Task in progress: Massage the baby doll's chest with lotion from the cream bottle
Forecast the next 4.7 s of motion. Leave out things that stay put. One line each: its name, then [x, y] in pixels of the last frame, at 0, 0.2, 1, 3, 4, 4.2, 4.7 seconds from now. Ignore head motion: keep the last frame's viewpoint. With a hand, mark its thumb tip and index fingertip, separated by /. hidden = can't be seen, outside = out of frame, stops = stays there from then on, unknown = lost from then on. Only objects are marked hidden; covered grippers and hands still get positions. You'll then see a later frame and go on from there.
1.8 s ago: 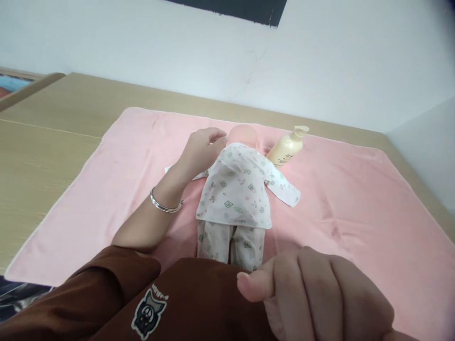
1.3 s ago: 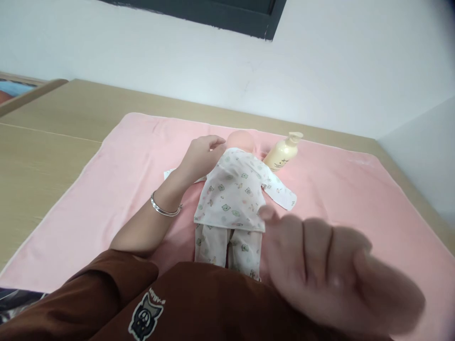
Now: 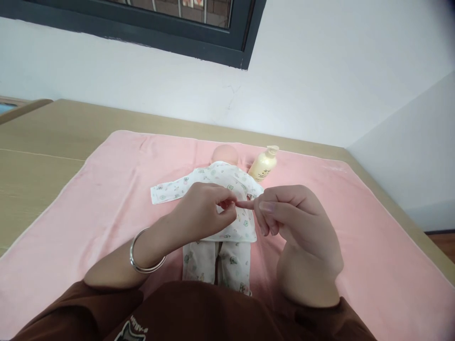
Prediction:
left hand: [229, 205]/[237, 211] [228, 205]/[235, 213] [260, 155]/[260, 157] [215, 176]/[240, 163] unknown
right hand: [257, 205]/[275, 233] [254, 204]/[274, 231] [295, 150]/[289, 161] [233, 168]/[237, 133] [247, 174]/[246, 141] [200, 222]/[203, 176] [212, 185]/[203, 179]

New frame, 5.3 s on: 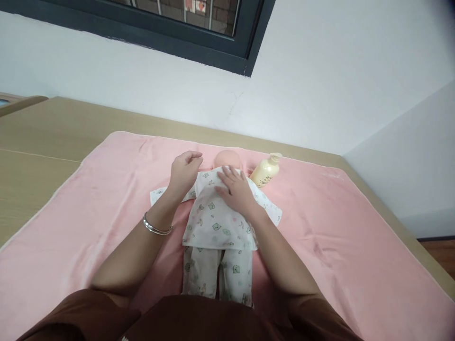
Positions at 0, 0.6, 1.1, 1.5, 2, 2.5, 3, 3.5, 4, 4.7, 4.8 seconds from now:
left hand: [202, 159]/[204, 156] [206, 161]/[210, 158] [205, 162]/[209, 159] [222, 178]/[222, 173] [223, 179]/[221, 178] [223, 183]/[219, 179] [224, 184]/[221, 184] [223, 186]/[221, 182] [225, 187]/[218, 184] [222, 180]/[216, 178] [221, 180]/[215, 178]
right hand: [215, 188]/[216, 175] [219, 187]/[218, 175] [223, 189]/[223, 177] [235, 184]/[236, 186] [231, 181]/[235, 179] stops

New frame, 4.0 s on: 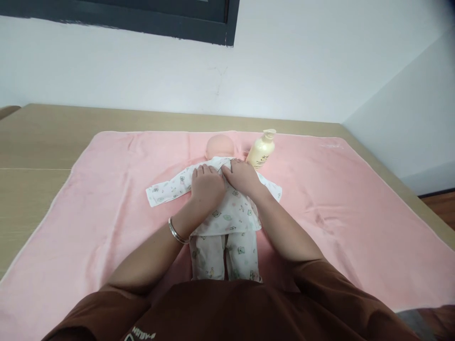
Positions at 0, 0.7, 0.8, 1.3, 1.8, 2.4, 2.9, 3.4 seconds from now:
left hand: [220, 174]/[212, 172] [216, 167]/[210, 166] [215, 167]/[209, 166] [216, 169]/[209, 166] [217, 168]/[211, 165] [215, 167]/[210, 164] stops

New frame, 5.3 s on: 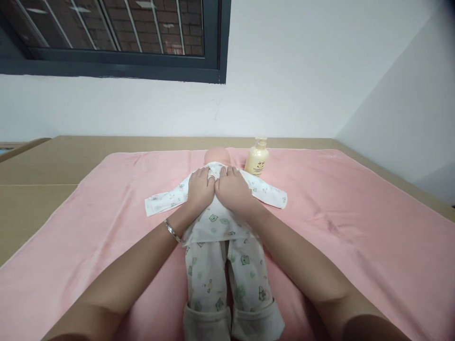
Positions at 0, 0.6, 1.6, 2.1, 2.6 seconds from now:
right hand: [219, 179]/[224, 168] [222, 178]/[229, 172] [223, 179]/[228, 177] [221, 174]/[225, 175] [223, 173]/[221, 166]

